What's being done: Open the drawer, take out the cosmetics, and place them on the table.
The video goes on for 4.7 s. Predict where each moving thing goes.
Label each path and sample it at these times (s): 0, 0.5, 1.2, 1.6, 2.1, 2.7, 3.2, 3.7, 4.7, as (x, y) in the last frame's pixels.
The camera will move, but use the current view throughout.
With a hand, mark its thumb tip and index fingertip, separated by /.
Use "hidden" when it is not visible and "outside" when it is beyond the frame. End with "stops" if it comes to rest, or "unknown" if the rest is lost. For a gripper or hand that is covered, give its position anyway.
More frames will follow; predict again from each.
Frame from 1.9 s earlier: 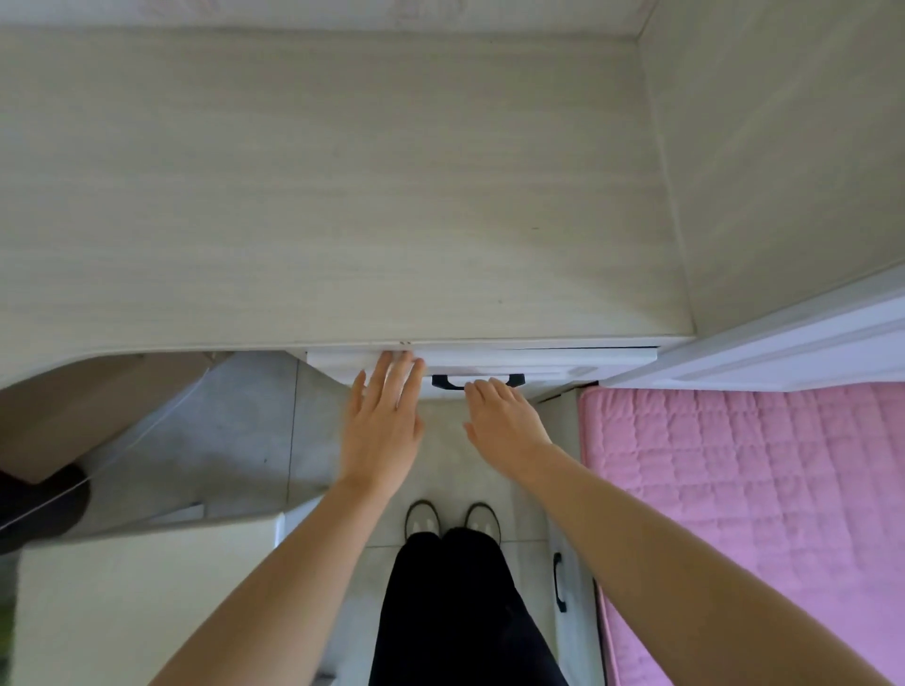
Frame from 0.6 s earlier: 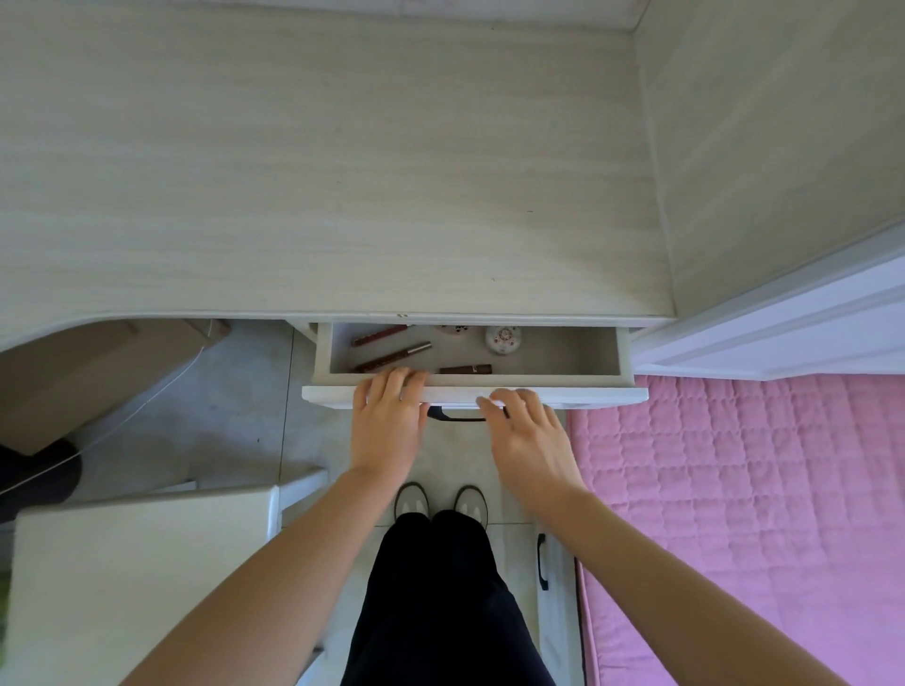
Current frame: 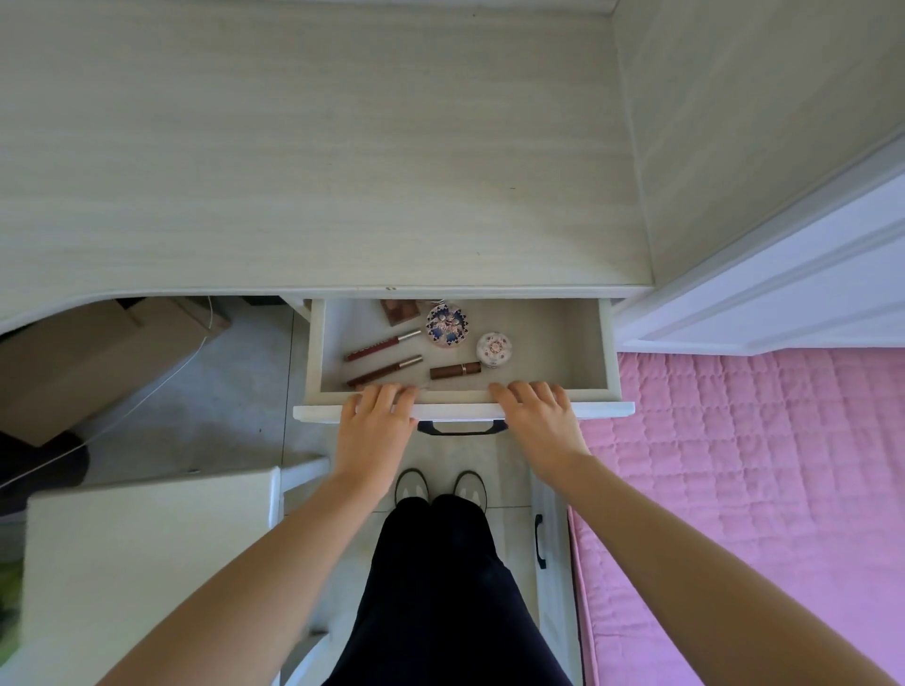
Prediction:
white drawer with black handle: (464, 361) (464, 393) (462, 404) (469, 411) stops
round white compact with metal ring: hidden (441, 353) (441, 353) (441, 353) (435, 342) (443, 345) (436, 351) (424, 373) (260, 198)
round pink and blue patterned compact: (447, 324) (447, 324) (447, 324) (447, 324) (447, 394) (443, 399) (451, 401) (485, 385) (394, 235)
left hand: (406, 429)/(408, 393) (406, 511)/(407, 467) (419, 503)/(408, 496) (419, 436)/(418, 439) (425, 353)/(403, 338) (450, 355)/(423, 337) (446, 368)/(417, 348) (432, 374)/(404, 359) (305, 200)/(293, 192)
right hand: (530, 431)/(497, 384) (536, 504)/(500, 457) (507, 509)/(502, 481) (493, 440)/(489, 424) (450, 399)/(468, 376) (437, 418)/(463, 382) (462, 416)/(459, 385) (491, 389)/(501, 360) (381, 209)/(398, 201)

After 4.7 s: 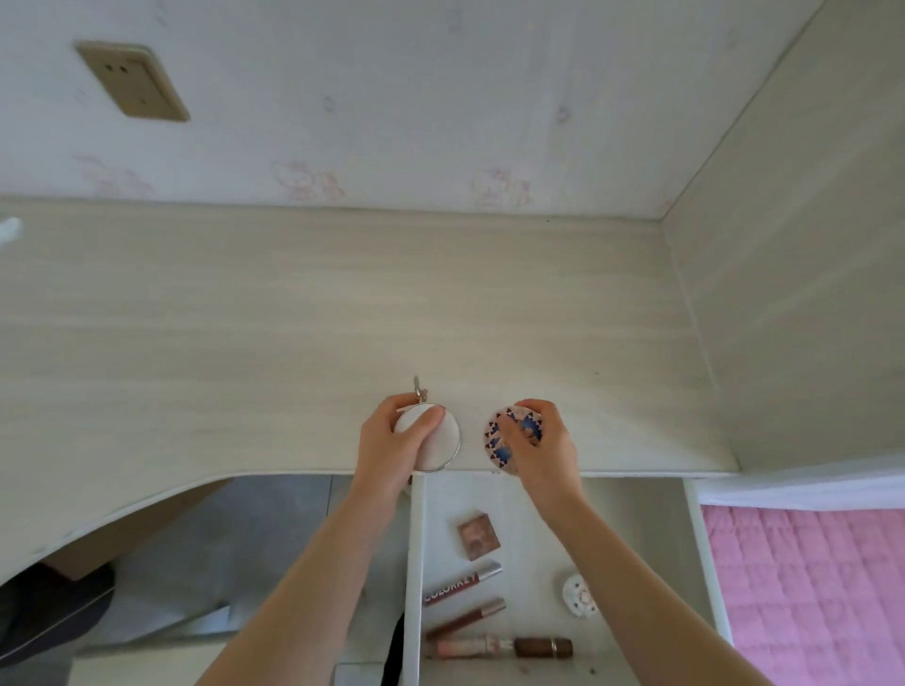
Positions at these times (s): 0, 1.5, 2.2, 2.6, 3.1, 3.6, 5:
round white compact with metal ring: (428, 436) (449, 347) (447, 321) stops
round pink and blue patterned compact: (513, 438) (495, 350) (493, 318) stops
left hand: (438, 408)/(426, 398) (463, 358)/(456, 330) (455, 336)/(455, 307) (456, 334)/(456, 299) (459, 344)/(461, 303) (488, 479)/(493, 457) (495, 544)/(485, 530)
right hand: (504, 415)/(516, 406) (484, 358)/(501, 332) (493, 336)/(491, 306) (489, 332)/(490, 302) (505, 364)/(519, 325) (548, 503)/(547, 463) (554, 598)/(571, 571)

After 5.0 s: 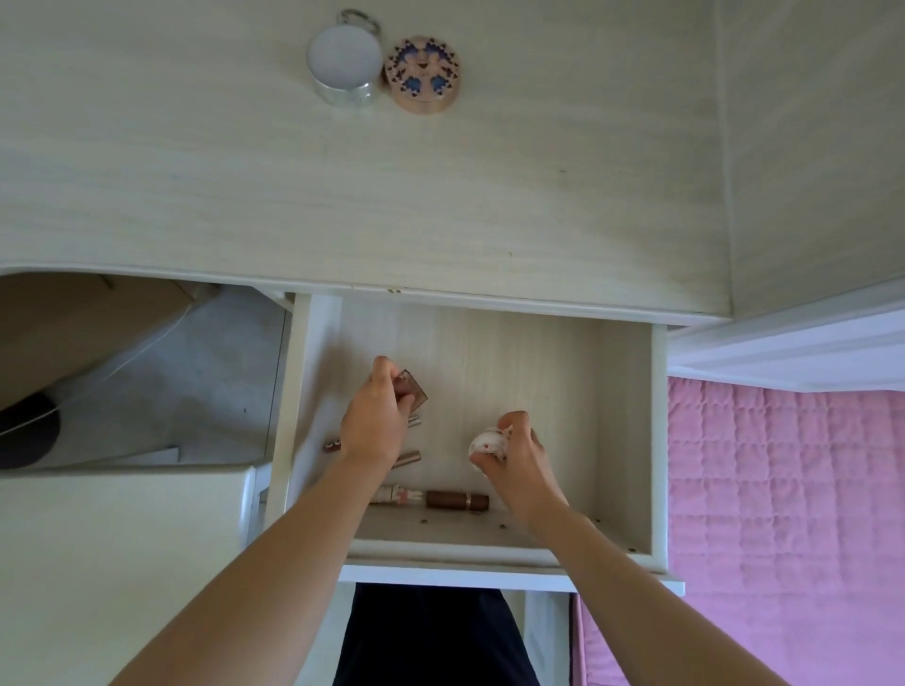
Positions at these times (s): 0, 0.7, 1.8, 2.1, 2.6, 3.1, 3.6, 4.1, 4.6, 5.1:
square brown eyeshadow palette: (407, 392) (366, 359) (340, 202) (340, 199) (337, 189) (346, 163) (350, 139) stops
small white floral jar: (489, 447) (469, 370) (414, 187) (414, 194) (412, 188) (415, 162) (417, 139) stops
left hand: (410, 393)/(397, 375) (374, 345)/(349, 319) (341, 182)/(306, 175) (338, 177)/(304, 168) (344, 233)/(342, 156) (367, 200)/(350, 140) (375, 177)/(355, 106) (346, 225)/(344, 153) (382, 371)/(402, 325) (388, 432)/(400, 422)
right hand: (472, 453)/(497, 427) (448, 366)/(470, 339) (391, 171)/(425, 151) (390, 178)/(422, 166) (403, 228)/(401, 156) (426, 202)/(396, 135) (413, 180)/(396, 106) (435, 230)/(449, 167) (467, 369)/(470, 317) (457, 467)/(448, 448)

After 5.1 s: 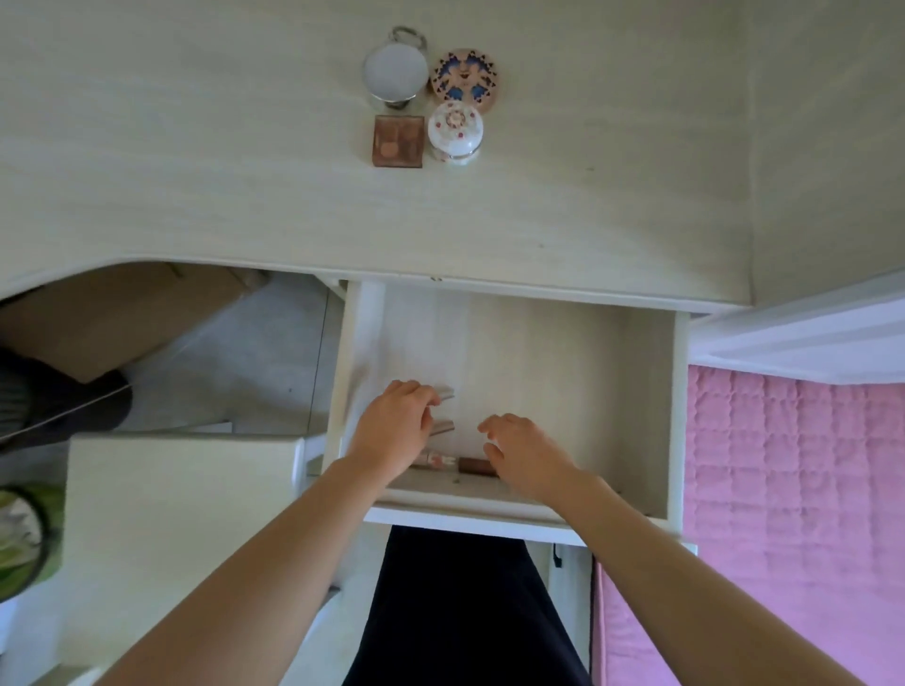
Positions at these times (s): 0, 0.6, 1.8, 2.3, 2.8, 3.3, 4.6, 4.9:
red Colorkey lip gloss with silver cap: (436, 396) (423, 423) (422, 413) (423, 402) (420, 388) (440, 384) (527, 180) (537, 139)
slim brown lip gloss with metallic cap: (436, 429) (427, 432) (426, 427) (428, 409) (428, 393) (447, 405) (548, 194) (543, 169)
short brown lipstick tube: (479, 467) (478, 466) (431, 453) (428, 454) (471, 452) (542, 430) (619, 181) (607, 113)
pale pink decorated cosmetic tube: (434, 461) (434, 461) (409, 457) (409, 461) (467, 461) (524, 445) (594, 201) (584, 145)
left hand: (427, 406)/(437, 397) (416, 423)/(421, 411) (407, 421)/(412, 417) (414, 415)/(413, 408) (419, 405)/(413, 400) (449, 401)/(453, 403) (556, 170)/(556, 184) (548, 124)/(543, 136)
right hand: (488, 439)/(479, 423) (485, 461)/(489, 455) (434, 456)/(426, 454) (422, 461)/(431, 457) (480, 461)/(465, 457) (510, 436)/(515, 443) (595, 188)/(590, 196) (583, 119)/(582, 133)

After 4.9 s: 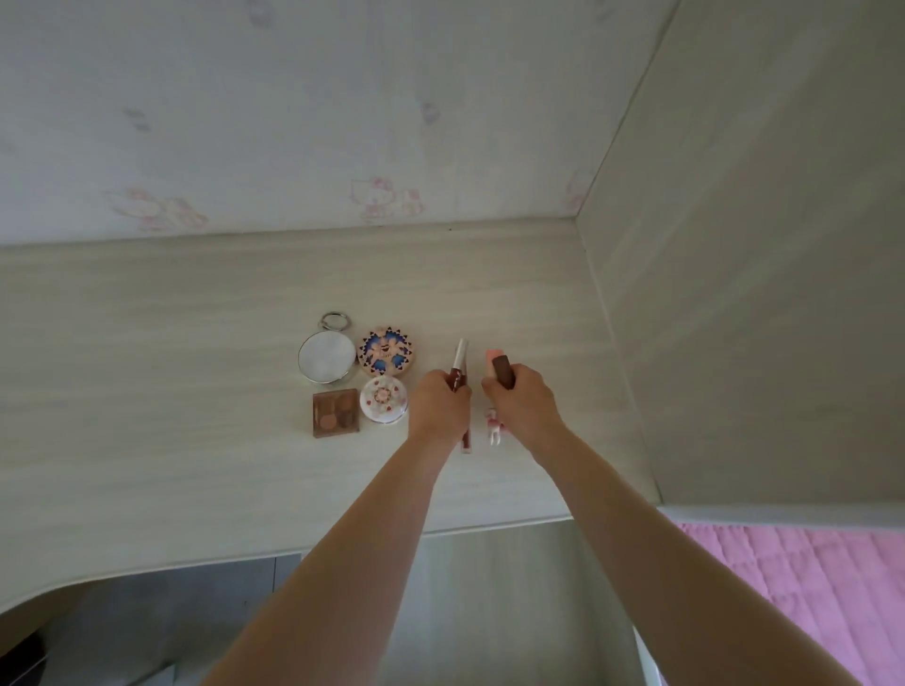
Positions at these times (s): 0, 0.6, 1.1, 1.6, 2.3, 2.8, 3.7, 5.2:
white drawer with black handle: (488, 611) (488, 611) (488, 611) (488, 611) (488, 611) (488, 611) (467, 599) (472, 558)
red Colorkey lip gloss with silver cap: (455, 382) (450, 359) (445, 362) (445, 364) (453, 357) (452, 368) stops
slim brown lip gloss with metallic cap: (465, 410) (464, 386) (461, 371) (465, 370) (465, 359) (466, 370) stops
short brown lipstick tube: (505, 373) (493, 349) (488, 346) (494, 352) (493, 362) stops
pale pink decorated cosmetic tube: (493, 399) (483, 372) (478, 368) stops
left hand: (461, 383)/(459, 390) (460, 363)/(450, 364) (443, 356)/(439, 359) (444, 362)/(436, 366) (456, 375)/(453, 369) (460, 632)/(446, 575) outside (400, 676)/(442, 616)
right hand: (487, 378)/(489, 387) (478, 349)/(481, 366) (478, 348)/(480, 358) (491, 351)/(498, 357) (509, 375)/(514, 354) (549, 601)/(542, 550) outside (537, 655)/(489, 603)

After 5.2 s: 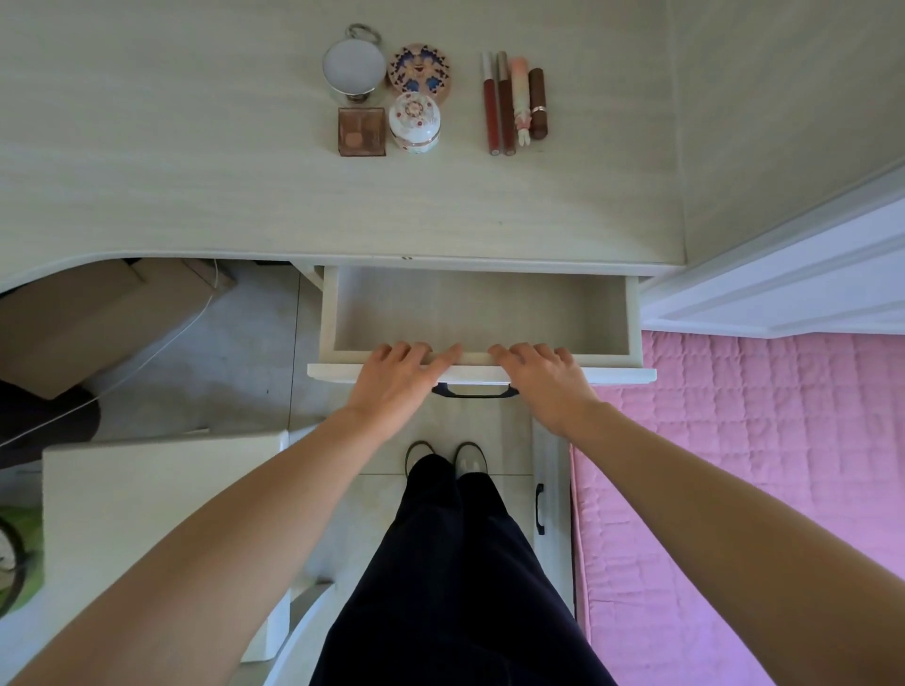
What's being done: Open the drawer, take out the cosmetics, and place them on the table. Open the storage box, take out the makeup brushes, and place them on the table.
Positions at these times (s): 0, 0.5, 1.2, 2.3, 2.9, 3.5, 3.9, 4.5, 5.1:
white drawer with black handle: (481, 328) (478, 320) (478, 319) (476, 294) (477, 290) (474, 291) (474, 291) (474, 291) hidden
left hand: (410, 381)/(451, 342) (411, 354)/(421, 333) (397, 331)/(396, 338) (391, 283)/(388, 285) (388, 277)/(381, 280) (442, 307)/(448, 296) (520, 440)/(536, 413) outside outside
right hand: (533, 386)/(496, 342) (528, 351)/(523, 332) (563, 334)/(555, 345) (570, 308)/(564, 296) (558, 280)/(553, 281) (576, 348)/(578, 328) (565, 488)/(584, 455) outside outside

